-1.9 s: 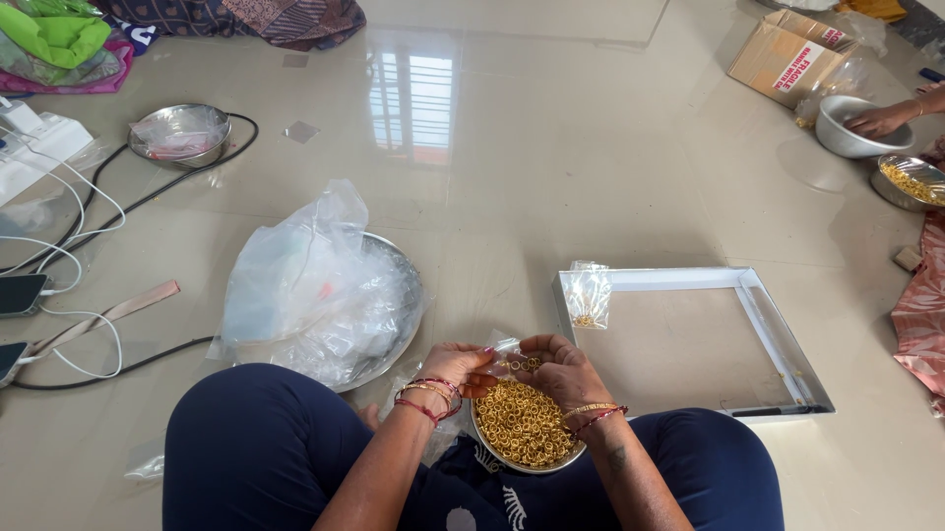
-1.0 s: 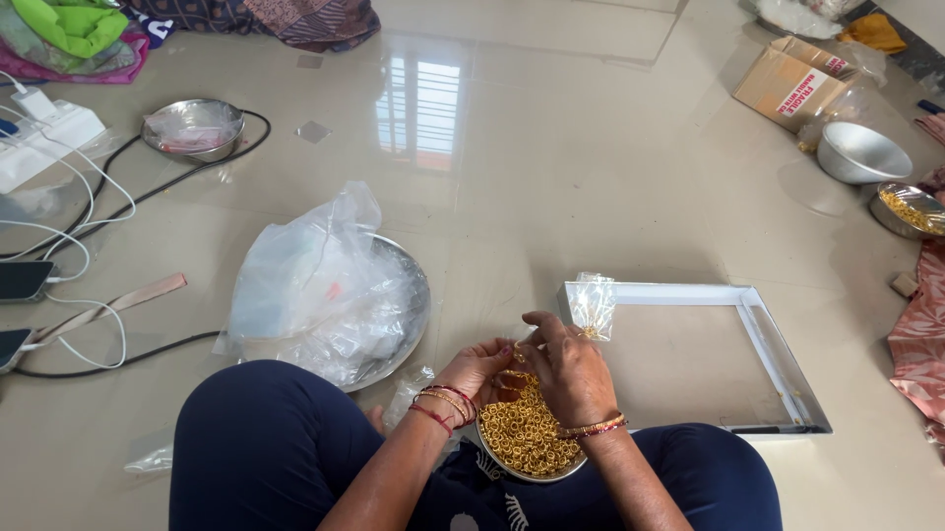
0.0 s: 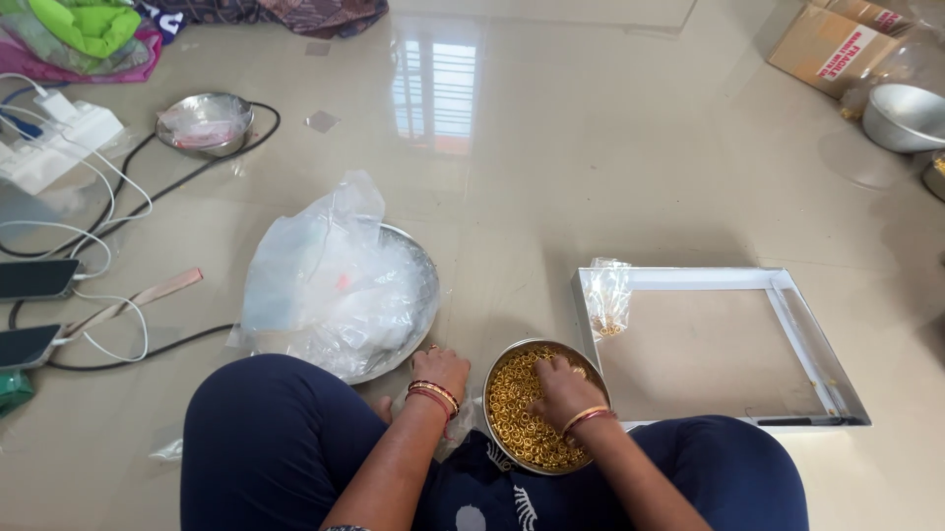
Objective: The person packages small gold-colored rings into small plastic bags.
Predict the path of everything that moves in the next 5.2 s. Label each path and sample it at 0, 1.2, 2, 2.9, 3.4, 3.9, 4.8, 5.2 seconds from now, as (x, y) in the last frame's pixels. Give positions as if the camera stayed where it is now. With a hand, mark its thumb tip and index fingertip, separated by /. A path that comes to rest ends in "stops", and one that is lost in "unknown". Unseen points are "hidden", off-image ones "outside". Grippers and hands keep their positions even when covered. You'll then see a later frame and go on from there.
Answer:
small clear plastic bag: hidden (510, 363) (518, 372) (506, 375) (516, 374) (525, 372) (595, 335) (608, 306)
left hand: (455, 376)/(459, 372) (501, 351)/(494, 361) (519, 366)/(516, 355) (503, 363)/(499, 361) (512, 370)/(507, 371) (520, 374)/(518, 374) (493, 319)/(485, 323) (425, 354)/(417, 350)
right hand: (530, 402)/(539, 366) (535, 360)/(530, 360) (519, 384)/(528, 386) (529, 400)/(543, 393) (555, 377)/(557, 375) (547, 385)/(534, 368) (606, 327)/(607, 323) (609, 311)/(613, 309)

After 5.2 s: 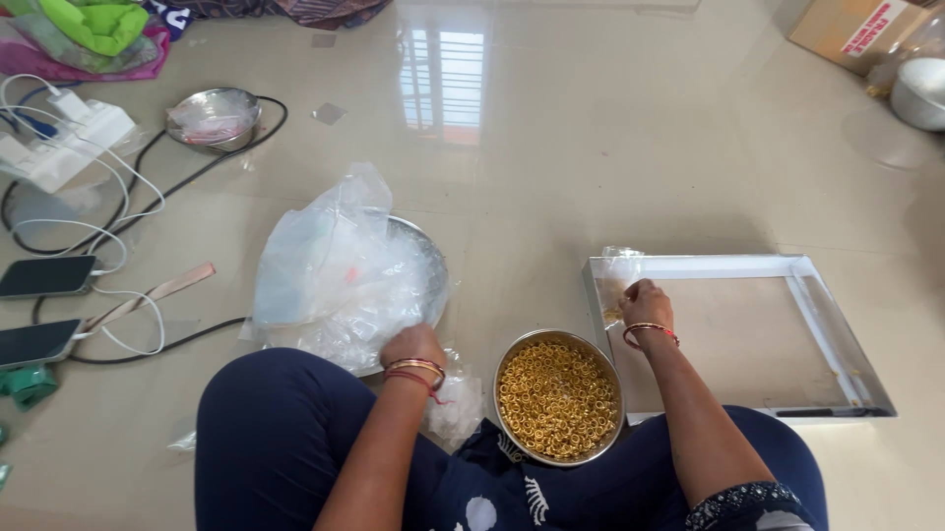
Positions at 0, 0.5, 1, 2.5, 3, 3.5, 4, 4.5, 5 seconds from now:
small clear plastic bag: hidden hidden (488, 332) (526, 346) (532, 367) (529, 364) (534, 366) (535, 362) (537, 358)
pinch of gold rings: hidden hidden hidden hidden hidden (560, 381) (554, 367) (547, 359) (537, 354)
left hand: (433, 346)/(425, 342) (434, 350)/(436, 351) (475, 336)/(472, 335) (522, 350)/(512, 331) (526, 367)/(522, 366) (512, 363)/(517, 352) (526, 364)/(524, 360) (532, 351)/(529, 349) (531, 346)/(529, 347)
right hand: (621, 301)/(625, 299) (544, 377)/(555, 357) (548, 387)/(544, 385) (535, 360)/(536, 372) (541, 363)/(542, 374) (570, 364)/(552, 359) (563, 374)/(553, 352) (546, 360)/(543, 344) (553, 358)/(548, 341)

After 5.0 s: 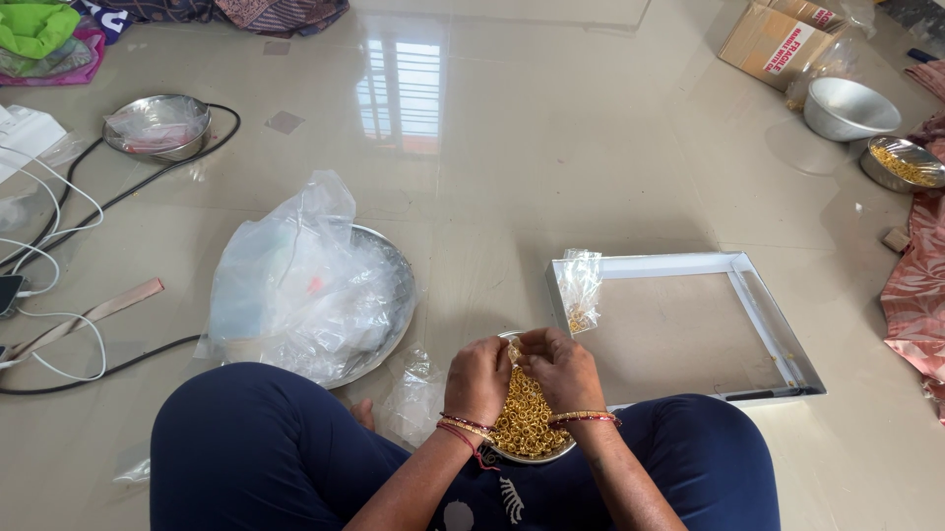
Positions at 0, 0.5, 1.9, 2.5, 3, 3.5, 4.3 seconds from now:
small clear plastic bag: (514, 358) (550, 352) (583, 298) stops
small clear plastic bag: hidden hidden (445, 340) (504, 356) (511, 373) (496, 371) (497, 371)
pinch of gold rings: (514, 354) (541, 361) (581, 330) hidden hidden hidden hidden
left hand: (507, 347)/(505, 348) (513, 344)/(515, 330) (439, 338)/(432, 339) (491, 350)/(462, 344) (504, 370)/(497, 370) (477, 369)/(480, 362) (489, 369)/(489, 363)
right hand: (528, 357)/(523, 341) (567, 339)/(564, 335) (520, 394)/(520, 390) (514, 370)/(513, 376) (516, 369)/(515, 381) (538, 369)/(522, 365) (538, 370)/(517, 354)

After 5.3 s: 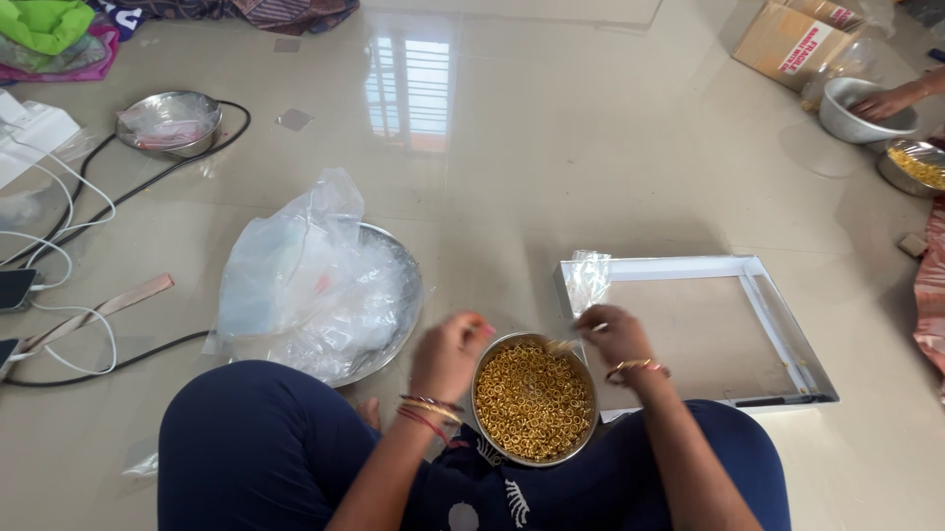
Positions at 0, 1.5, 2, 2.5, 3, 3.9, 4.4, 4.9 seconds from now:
small clear plastic bag: (570, 341) (589, 303) stops
small clear plastic bag: hidden (402, 306) (496, 368) (506, 371) (513, 390) (486, 341) (488, 350) (500, 353)
pinch of gold rings: (557, 348) (581, 332) hidden hidden hidden hidden hidden hidden
left hand: (491, 328)/(483, 326) (417, 344)/(418, 345) (479, 338)/(482, 347) (486, 356)/(485, 364) (503, 373)/(499, 380) (477, 344)/(474, 349) (480, 347)/(477, 351) (493, 354)/(489, 360)
right hand: (579, 333)/(580, 327) (526, 363)/(526, 356) (505, 359)/(512, 365) (518, 353)/(521, 359) (515, 355)/(516, 361) (530, 383)/(526, 378) (532, 374)/(531, 374) (506, 370)/(507, 378)

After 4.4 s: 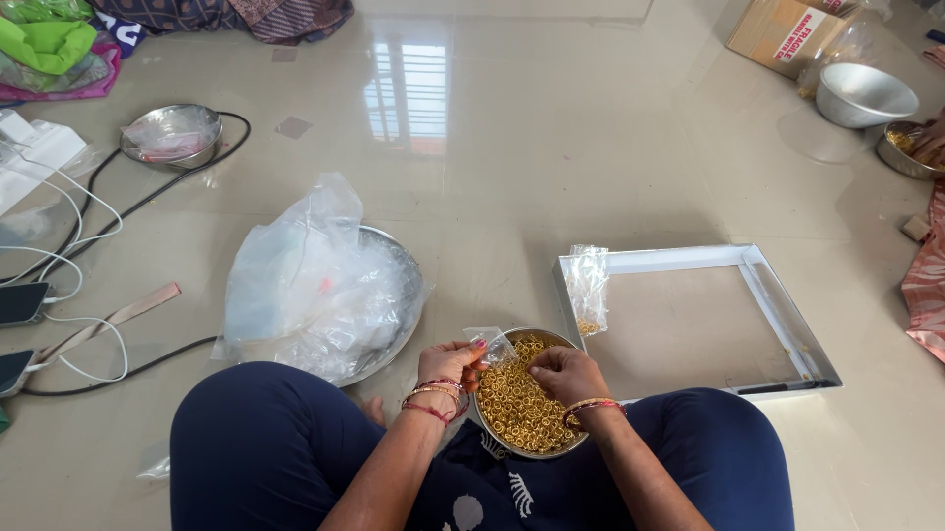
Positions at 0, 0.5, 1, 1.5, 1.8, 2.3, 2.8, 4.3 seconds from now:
small clear plastic bag: (490, 347) (503, 349) (524, 359) (514, 366) (501, 364) (500, 363) (503, 364) (513, 359)
left hand: (483, 344)/(480, 349) (496, 350)/(492, 356) (523, 371)/(513, 364) (505, 365)/(504, 352) (492, 358)/(491, 353) (487, 357)/(487, 351) (492, 359)/(489, 350) (505, 353)/(507, 349)
right hand: (534, 369)/(533, 369) (509, 366)/(510, 373) (521, 358)/(516, 367) (510, 376)/(514, 385) (538, 359)/(528, 357) (542, 360)/(522, 349) (538, 364)/(521, 349) (526, 366)/(514, 338)

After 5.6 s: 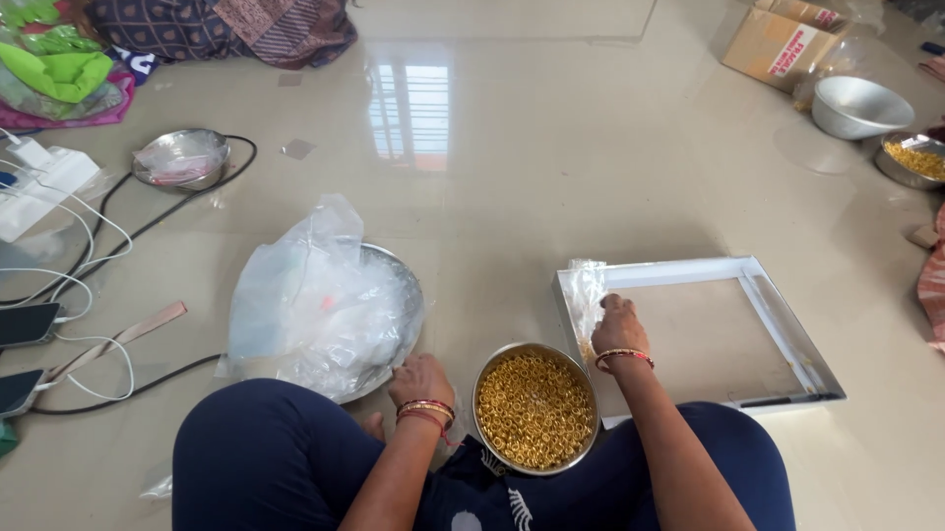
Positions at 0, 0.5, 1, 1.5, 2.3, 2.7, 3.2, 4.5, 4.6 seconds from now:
small clear plastic bag: hidden hidden hidden hidden (501, 384) (489, 402) (513, 408) (508, 417) (491, 408)
left hand: (432, 381)/(425, 371) (421, 377)/(409, 370) (421, 373)/(425, 378) (419, 372)/(424, 375) (498, 359)/(489, 369) (499, 363)/(497, 370) (506, 380)/(511, 378) (505, 372)/(499, 410) (494, 358)/(483, 402)
right hand: (612, 327)/(612, 307) (503, 403)/(518, 368) (522, 390)/(522, 388) (526, 383)/(529, 383) (509, 360)/(501, 348) (509, 371)/(509, 375) (519, 368)/(518, 377) (520, 387)/(523, 385) (506, 403)/(507, 397)

